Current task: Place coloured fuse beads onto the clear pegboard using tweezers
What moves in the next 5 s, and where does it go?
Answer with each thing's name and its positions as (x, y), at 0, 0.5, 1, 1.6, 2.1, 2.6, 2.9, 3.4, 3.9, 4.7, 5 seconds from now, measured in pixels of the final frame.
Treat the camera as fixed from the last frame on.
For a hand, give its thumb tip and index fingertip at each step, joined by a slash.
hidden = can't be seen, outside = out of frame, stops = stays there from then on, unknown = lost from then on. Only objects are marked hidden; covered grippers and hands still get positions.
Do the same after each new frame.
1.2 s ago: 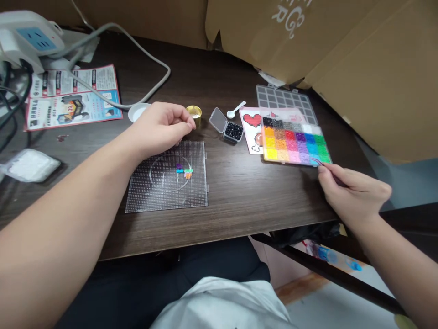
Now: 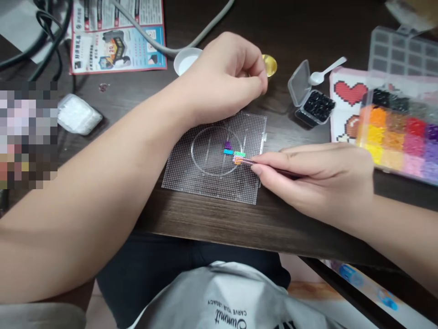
pink tweezers: (264, 166) (262, 164) (261, 164) (352, 161) outside outside (437, 186) (262, 160) (259, 161) (262, 161) outside
left hand: (249, 93)/(262, 96) (252, 94)/(262, 98) (253, 95)/(261, 100) (256, 93)/(258, 93) (257, 96)/(256, 96) (250, 97)/(255, 99) (251, 97)/(256, 98) (251, 101)/(259, 107) (246, 96)/(258, 106) (253, 97)/(257, 106) (261, 99)/(256, 103)
right hand: (255, 164)/(243, 169) (255, 161)/(245, 169) (254, 163)/(243, 169) (343, 159)/(324, 164) outside outside (414, 177)/(393, 173) (257, 165)/(246, 169) (258, 161)/(249, 167) (265, 162)/(253, 166) (431, 171)/(426, 164)

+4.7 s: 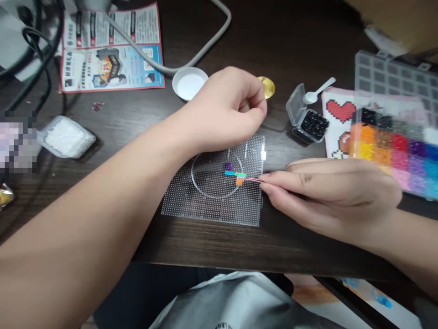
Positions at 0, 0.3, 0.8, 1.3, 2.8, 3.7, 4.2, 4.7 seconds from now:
pink tweezers: (267, 183) (434, 186) outside (321, 234) (280, 182) (295, 167) (296, 160) (285, 162)
clear square pegboard: (216, 175) (216, 175) (216, 175) (216, 175) (215, 176) (242, 179) stops
left hand: (254, 117)/(260, 126) (263, 119)/(258, 123) (258, 121)/(259, 119) (258, 120)/(259, 121) (249, 135)/(249, 130) (216, 139)/(215, 144) (242, 130)/(235, 132) (234, 138)/(234, 131)
right hand: (270, 183)/(259, 187) (425, 189)/(422, 185) (433, 205)/(436, 195) (309, 226)/(292, 229) (268, 178)/(255, 174) (276, 166)/(262, 163) (277, 162)/(263, 162) (271, 162)/(261, 166)

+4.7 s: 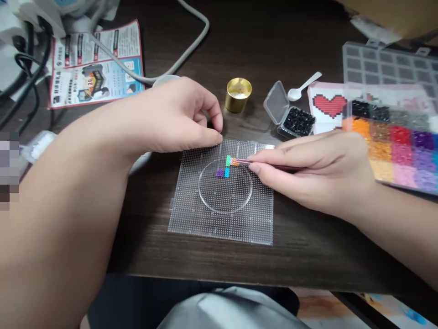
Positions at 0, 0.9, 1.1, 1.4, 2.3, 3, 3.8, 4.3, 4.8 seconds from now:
pink tweezers: (264, 164) (262, 167) (261, 164) (265, 165) outside outside (342, 207) (263, 161) (263, 162)
right hand: (251, 165)/(239, 170) (250, 166)/(238, 176) (252, 165)/(241, 174) (254, 164)/(241, 168) outside outside (319, 202)/(304, 195) (251, 162)/(240, 162) (249, 163)/(236, 169)

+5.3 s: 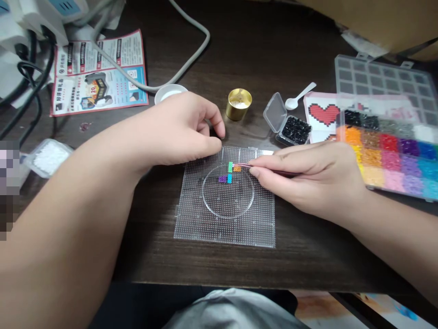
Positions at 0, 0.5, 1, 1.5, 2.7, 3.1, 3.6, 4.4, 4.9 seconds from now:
pink tweezers: (264, 169) (264, 170) (262, 168) (266, 168) (271, 168) (300, 171) outside outside (294, 206)
left hand: (213, 151)/(219, 141) (211, 150)/(218, 141) (211, 154)/(220, 144) (212, 154)/(220, 144) (214, 153)/(218, 140) (219, 155)/(222, 148) (221, 156)/(224, 142) (221, 152)/(222, 137) (219, 149)/(224, 136)
right hand: (253, 167)/(242, 175) (252, 167)/(240, 175) (254, 168)/(239, 171) (256, 169)/(239, 172) (257, 170)/(244, 170) (292, 170)/(275, 168) (436, 194)/(422, 194) outside/(431, 192) (273, 203)/(257, 201)

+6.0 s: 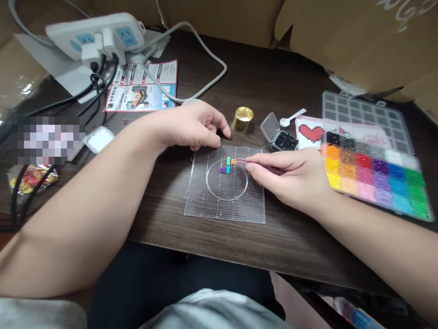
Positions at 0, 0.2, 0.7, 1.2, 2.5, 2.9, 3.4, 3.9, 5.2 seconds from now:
pink tweezers: (259, 165) (258, 166) (259, 164) (258, 164) (257, 163) (254, 171) (252, 178) (252, 177) (252, 173)
clear square pegboard: (227, 180) (227, 180) (223, 182) (222, 181) hidden (217, 192) (213, 181) (209, 173) (211, 174)
left hand: (220, 150)/(227, 141) (222, 150)/(224, 145) (218, 150)/(215, 151) (218, 152)/(220, 148) unknown
right hand: (245, 166)/(236, 163) (247, 166)/(239, 164) (248, 165)/(240, 163) (248, 165)/(239, 163) (247, 164)/(238, 162) (244, 175)/(235, 173) (239, 184)/(229, 181) (244, 181)/(233, 185) (246, 175)/(237, 181)

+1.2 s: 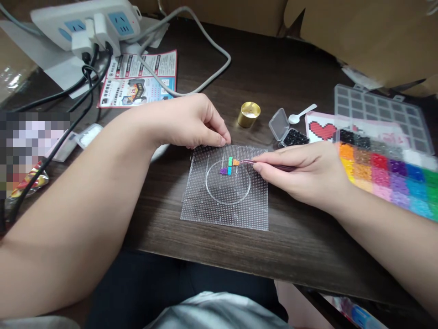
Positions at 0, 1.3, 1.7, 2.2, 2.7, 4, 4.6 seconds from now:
pink tweezers: (267, 164) (266, 163) (263, 173) (261, 180) (261, 179) (260, 174) (261, 160)
clear square pegboard: (227, 183) hidden (222, 195) (217, 182) (213, 174) stops
right hand: (255, 166)/(246, 164) (255, 165)/(245, 162) (252, 177)/(242, 175) (246, 187)/(235, 183) (252, 184)/(240, 187) (253, 177)/(243, 183) (250, 165)/(241, 167)

